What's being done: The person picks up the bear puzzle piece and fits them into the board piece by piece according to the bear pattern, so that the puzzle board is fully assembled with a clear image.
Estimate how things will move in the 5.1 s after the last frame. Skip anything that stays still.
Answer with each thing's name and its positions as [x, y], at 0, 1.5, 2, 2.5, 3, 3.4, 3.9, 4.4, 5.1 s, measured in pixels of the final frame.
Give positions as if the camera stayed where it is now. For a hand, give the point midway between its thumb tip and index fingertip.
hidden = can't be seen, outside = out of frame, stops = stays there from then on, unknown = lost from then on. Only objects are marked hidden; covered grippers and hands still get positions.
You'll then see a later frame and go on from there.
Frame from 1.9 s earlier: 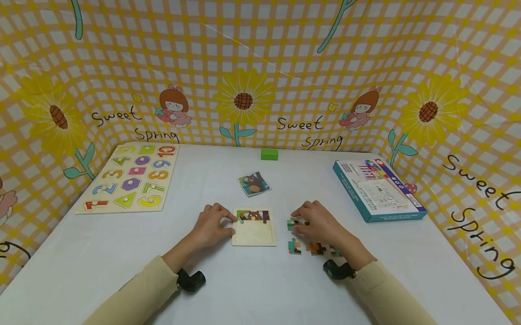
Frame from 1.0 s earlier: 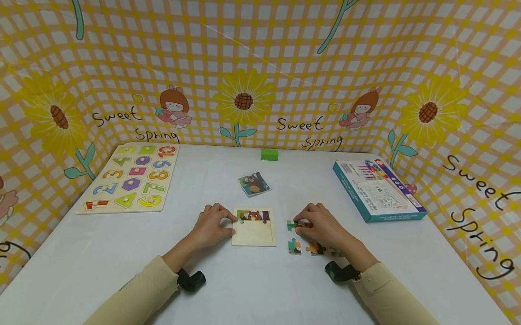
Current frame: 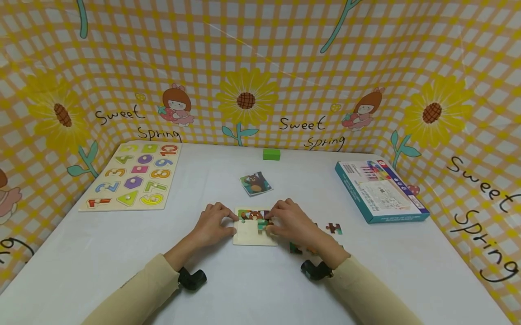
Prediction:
green and teal jigsaw edge piece: [263, 226] [243, 224] stops
right hand: [280, 223] [260, 223] [260, 224] [260, 224] [260, 224] [260, 224] [260, 224] [263, 222] [294, 216]

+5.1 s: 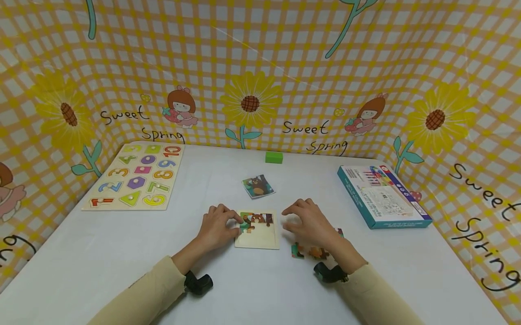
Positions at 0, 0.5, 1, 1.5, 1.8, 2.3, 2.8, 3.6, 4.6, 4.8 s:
orange-brown bear body jigsaw piece: [314, 231] [314, 231] [314, 231] [314, 231] [314, 231] [313, 230] [299, 226] [272, 228] [258, 228] [257, 228]
right hand: [296, 220] [318, 226] [329, 230] [329, 231] [330, 231] [328, 229] [315, 225] [289, 226] [276, 226] [275, 226]

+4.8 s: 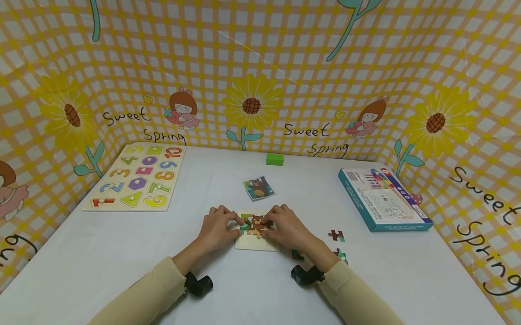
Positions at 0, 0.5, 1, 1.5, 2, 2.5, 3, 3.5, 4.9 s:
right hand: [276, 228] [275, 229] [275, 229] [275, 228] [275, 228] [275, 229] [276, 230] [279, 229] [347, 233]

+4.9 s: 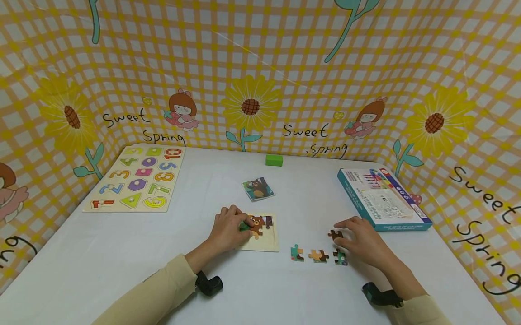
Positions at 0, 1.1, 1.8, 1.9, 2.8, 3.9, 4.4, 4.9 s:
dark brown and teal jigsaw piece: [335, 235] [335, 236] [331, 234] [327, 234] [289, 231] [270, 230] stops
right hand: [346, 233] [353, 236] [348, 235] [345, 234] [307, 231] [287, 230] stops

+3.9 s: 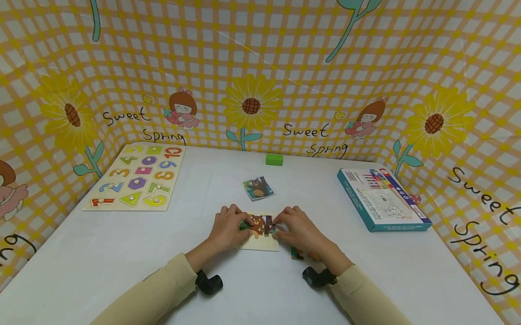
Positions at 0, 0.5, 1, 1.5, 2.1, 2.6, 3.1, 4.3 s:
left hand: [265, 227] [265, 228] [268, 227] [278, 228] [278, 228] [268, 227] [255, 236] [254, 237]
right hand: [287, 229] [286, 229] [285, 230] [285, 229] [286, 229] [286, 229] [286, 229] [309, 245]

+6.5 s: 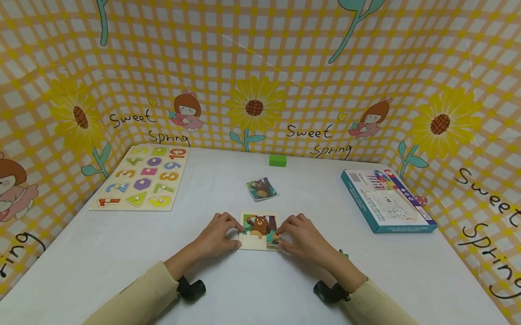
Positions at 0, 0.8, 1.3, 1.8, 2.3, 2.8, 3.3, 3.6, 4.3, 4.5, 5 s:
teal and orange jigsaw corner piece: [273, 239] [252, 238] stops
right hand: [291, 240] [272, 238] [268, 239] [268, 239] [267, 239] [267, 239] [268, 240] [268, 240] [283, 238] [291, 238] [311, 239]

